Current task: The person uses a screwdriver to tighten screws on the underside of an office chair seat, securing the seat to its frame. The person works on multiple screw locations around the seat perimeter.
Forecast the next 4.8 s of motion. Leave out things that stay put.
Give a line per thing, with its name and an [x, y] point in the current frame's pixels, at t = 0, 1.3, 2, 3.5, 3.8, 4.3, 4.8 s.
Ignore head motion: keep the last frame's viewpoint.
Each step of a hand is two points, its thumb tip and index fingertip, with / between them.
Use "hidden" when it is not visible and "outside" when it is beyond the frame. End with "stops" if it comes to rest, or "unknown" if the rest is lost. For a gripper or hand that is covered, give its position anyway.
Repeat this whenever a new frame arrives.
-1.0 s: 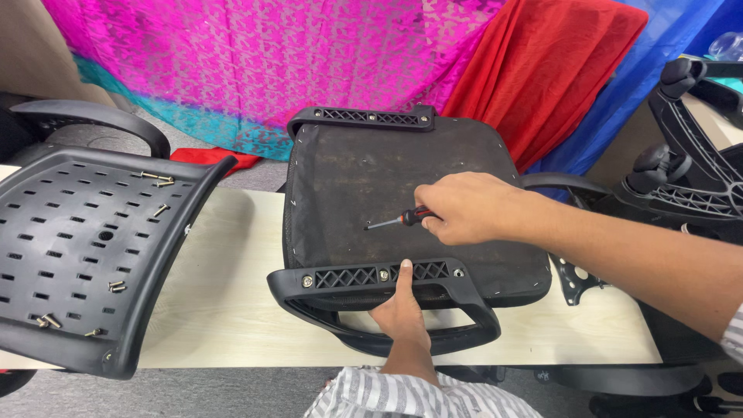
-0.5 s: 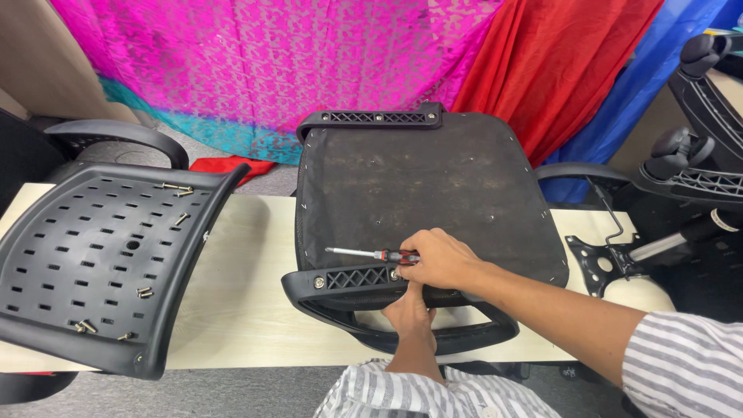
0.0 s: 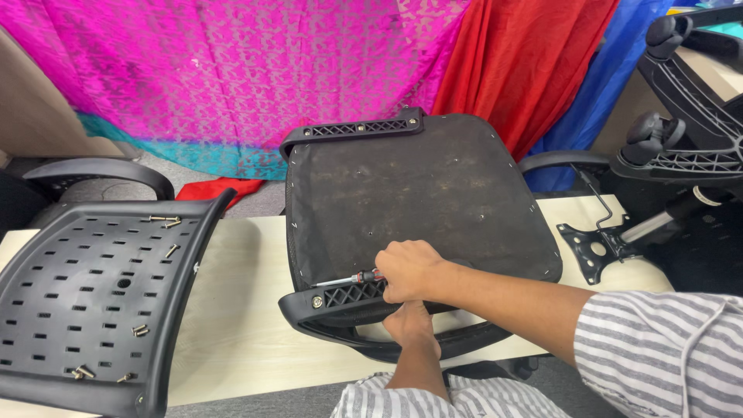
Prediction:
red and black screwdriver: [365, 276] [379, 259] [379, 247] [198, 244] [184, 239] [187, 239] [309, 234]
long metal screw: hidden [388, 293] [377, 279] [206, 281] [180, 283] [141, 285] [106, 372]
left hand: [415, 273]/[416, 287] [407, 282]/[417, 311] [325, 279]/[336, 288] [174, 273]/[188, 283] [146, 270]/[161, 273] [162, 272]/[174, 271] [264, 289]/[256, 281]
right hand: [398, 288]/[400, 278] [391, 288]/[397, 289] [385, 272]/[389, 272] [193, 271]/[203, 271] [179, 265]/[189, 266] [182, 261]/[192, 266] [319, 245]/[326, 239]

